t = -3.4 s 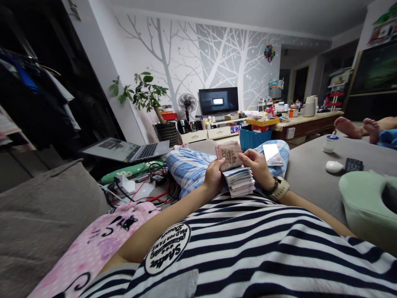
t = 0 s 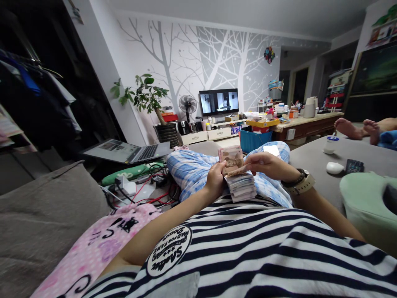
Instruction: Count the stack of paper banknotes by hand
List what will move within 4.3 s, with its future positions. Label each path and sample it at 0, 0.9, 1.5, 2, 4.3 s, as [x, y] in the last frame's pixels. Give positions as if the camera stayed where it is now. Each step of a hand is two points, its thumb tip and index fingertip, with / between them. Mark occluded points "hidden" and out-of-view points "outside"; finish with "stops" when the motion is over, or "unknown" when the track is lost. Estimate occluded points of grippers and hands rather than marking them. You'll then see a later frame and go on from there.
right hand: [240, 168]/[244, 172] [242, 168]/[246, 172] [242, 169]/[247, 173] [242, 166]/[247, 172] [241, 152]/[246, 164]

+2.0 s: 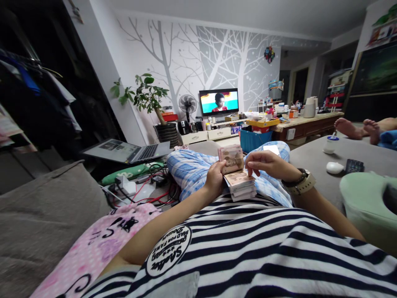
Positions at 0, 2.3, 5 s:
right hand: [242, 166]/[247, 171] [241, 152]/[246, 164] [240, 155]/[243, 160]

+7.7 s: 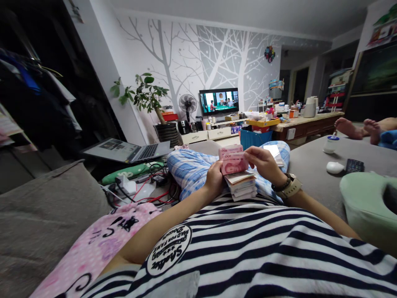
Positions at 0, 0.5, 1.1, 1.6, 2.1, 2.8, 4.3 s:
right hand: [240, 152]/[244, 162] [242, 153]/[245, 162] [242, 152]/[252, 166] [239, 151]/[249, 162] [241, 152]/[247, 163] stops

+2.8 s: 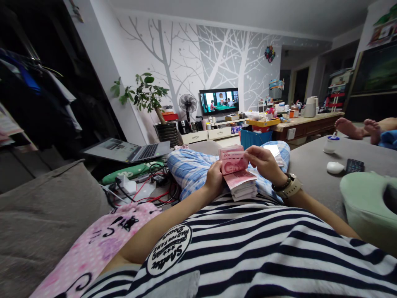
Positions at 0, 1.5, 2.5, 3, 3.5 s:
right hand: [241, 152]/[245, 161] [241, 153]/[244, 162] [240, 155]/[245, 163] [242, 156]/[246, 163] [243, 163]/[249, 174]

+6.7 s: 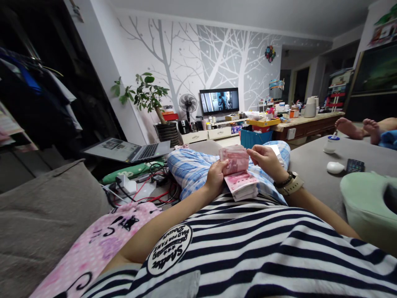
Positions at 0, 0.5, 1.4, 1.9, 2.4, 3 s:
right hand: [242, 149]/[254, 162] [241, 151]/[250, 162] [240, 154]/[244, 162] [242, 152]/[246, 163] [244, 153]/[246, 163] [239, 153]/[252, 165]

